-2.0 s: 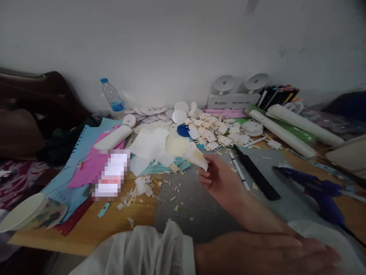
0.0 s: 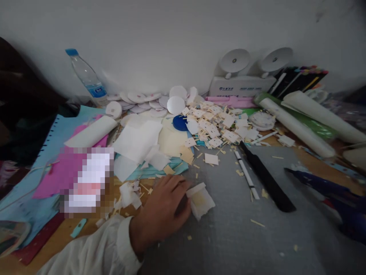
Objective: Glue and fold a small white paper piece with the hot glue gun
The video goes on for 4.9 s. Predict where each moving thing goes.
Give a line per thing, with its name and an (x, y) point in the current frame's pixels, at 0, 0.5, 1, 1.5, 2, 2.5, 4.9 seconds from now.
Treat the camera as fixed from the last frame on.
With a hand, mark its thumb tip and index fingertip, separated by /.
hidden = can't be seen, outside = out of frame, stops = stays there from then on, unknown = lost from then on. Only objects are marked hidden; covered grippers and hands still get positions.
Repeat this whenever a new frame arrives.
small white paper piece with tan center: (200, 201) (203, 199) (203, 200) (203, 200) (203, 200) (203, 200) (207, 221)
blue hot glue gun: (337, 197) (327, 187) (314, 175) (250, 191) (247, 191) (248, 193) (331, 192)
left hand: (189, 200)/(195, 188) (193, 205)/(201, 191) (194, 208)/(199, 194) (195, 208)/(198, 195) (195, 208)/(198, 194) (195, 207)/(199, 194) (207, 218)/(205, 212)

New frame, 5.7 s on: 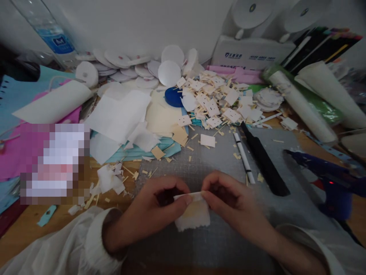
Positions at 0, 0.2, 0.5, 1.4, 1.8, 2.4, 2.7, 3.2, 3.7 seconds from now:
small white paper piece with tan center: (193, 212) (191, 214) (191, 215) (195, 214) (196, 217) (191, 207) (188, 206) (197, 199) (195, 198)
left hand: (192, 196)/(190, 204) (191, 198)/(189, 206) (192, 199)/(189, 208) (194, 197)/(198, 204) (194, 199)/(203, 205) (190, 192)/(198, 192) (193, 198)/(195, 200) (191, 196)/(194, 195) (190, 195)/(190, 199)
right hand: (201, 192)/(204, 196) (201, 193)/(204, 200) (202, 192)/(202, 201) (195, 193)/(200, 195) (196, 198)/(202, 200) (197, 199)/(203, 214) (192, 207)/(201, 217) (205, 194)/(206, 196) (201, 195)/(201, 195)

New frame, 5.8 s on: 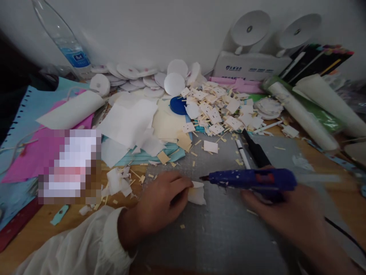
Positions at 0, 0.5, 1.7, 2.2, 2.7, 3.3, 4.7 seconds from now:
small white paper piece with tan center: (196, 192) (197, 193) (195, 190) (197, 192) (197, 198) (196, 206) (194, 201)
blue hot glue gun: (259, 182) (244, 187) hidden (352, 185) (345, 184) stops
left hand: (186, 191)/(194, 189) (186, 190)/(193, 188) (184, 187)/(193, 177) (190, 188)/(189, 182) (195, 194)/(190, 190) (194, 197)/(195, 199) (200, 201)/(199, 193)
right hand: (242, 186)/(250, 177) (237, 190)/(240, 184) unknown

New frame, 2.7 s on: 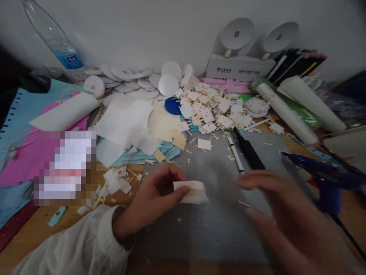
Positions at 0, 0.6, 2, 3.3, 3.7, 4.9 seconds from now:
small white paper piece with tan center: (191, 192) (191, 200) (188, 194) (194, 202) (185, 174) (193, 185)
left hand: (189, 188)/(184, 184) (189, 191)/(190, 193) (194, 194)/(194, 187) (191, 191)/(189, 196) (180, 173)/(176, 174) (188, 199)/(188, 187)
right hand: (238, 206)/(233, 187) (198, 191)/(199, 195) (205, 194)/(193, 189) (199, 197)/(204, 209) (209, 195)/(225, 211) unknown

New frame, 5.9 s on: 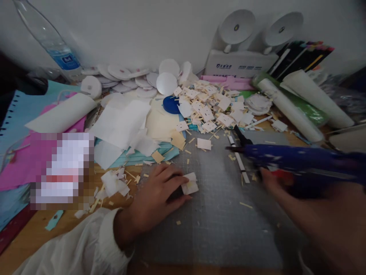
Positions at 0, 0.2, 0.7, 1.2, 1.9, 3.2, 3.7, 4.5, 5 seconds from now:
small white paper piece with tan center: (190, 183) (190, 184) (190, 184) (191, 184) (190, 184) (191, 182) (190, 183) (190, 195) (191, 205)
blue hot glue gun: (306, 166) (248, 172) (234, 179) (236, 183) (242, 190) (292, 191) (298, 185) (313, 170) (313, 170)
left hand: (188, 195)/(189, 182) (188, 195)/(188, 183) (188, 195)/(189, 184) (188, 194)/(189, 184) (188, 193)/(189, 184) (187, 193)/(190, 181) (188, 196)/(188, 182) (183, 189)/(182, 182) (189, 196)/(188, 201)
right hand: (261, 173)/(282, 179) (232, 177)/(242, 179) (230, 182)/(233, 174) (231, 186)/(234, 179) (237, 189)/(239, 187) (265, 187)/(272, 185) unknown

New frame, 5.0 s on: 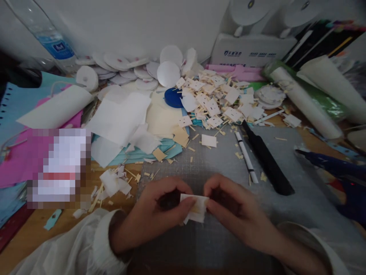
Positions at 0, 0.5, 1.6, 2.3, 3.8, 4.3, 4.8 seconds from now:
small white paper piece with tan center: (195, 209) (194, 208) (195, 212) (195, 206) (203, 220) (196, 209) (194, 202)
left hand: (193, 198)/(192, 204) (195, 205)/(194, 209) (194, 206)/(193, 209) (195, 199)/(198, 199) (203, 216)/(209, 220) (196, 198)/(194, 207) (192, 188)/(188, 193)
right hand: (205, 200)/(208, 206) (203, 207)/(206, 213) (202, 202)/(204, 208) (202, 195)/(207, 202) (201, 206)/(214, 215) (211, 208)/(211, 207) (206, 199)/(208, 200)

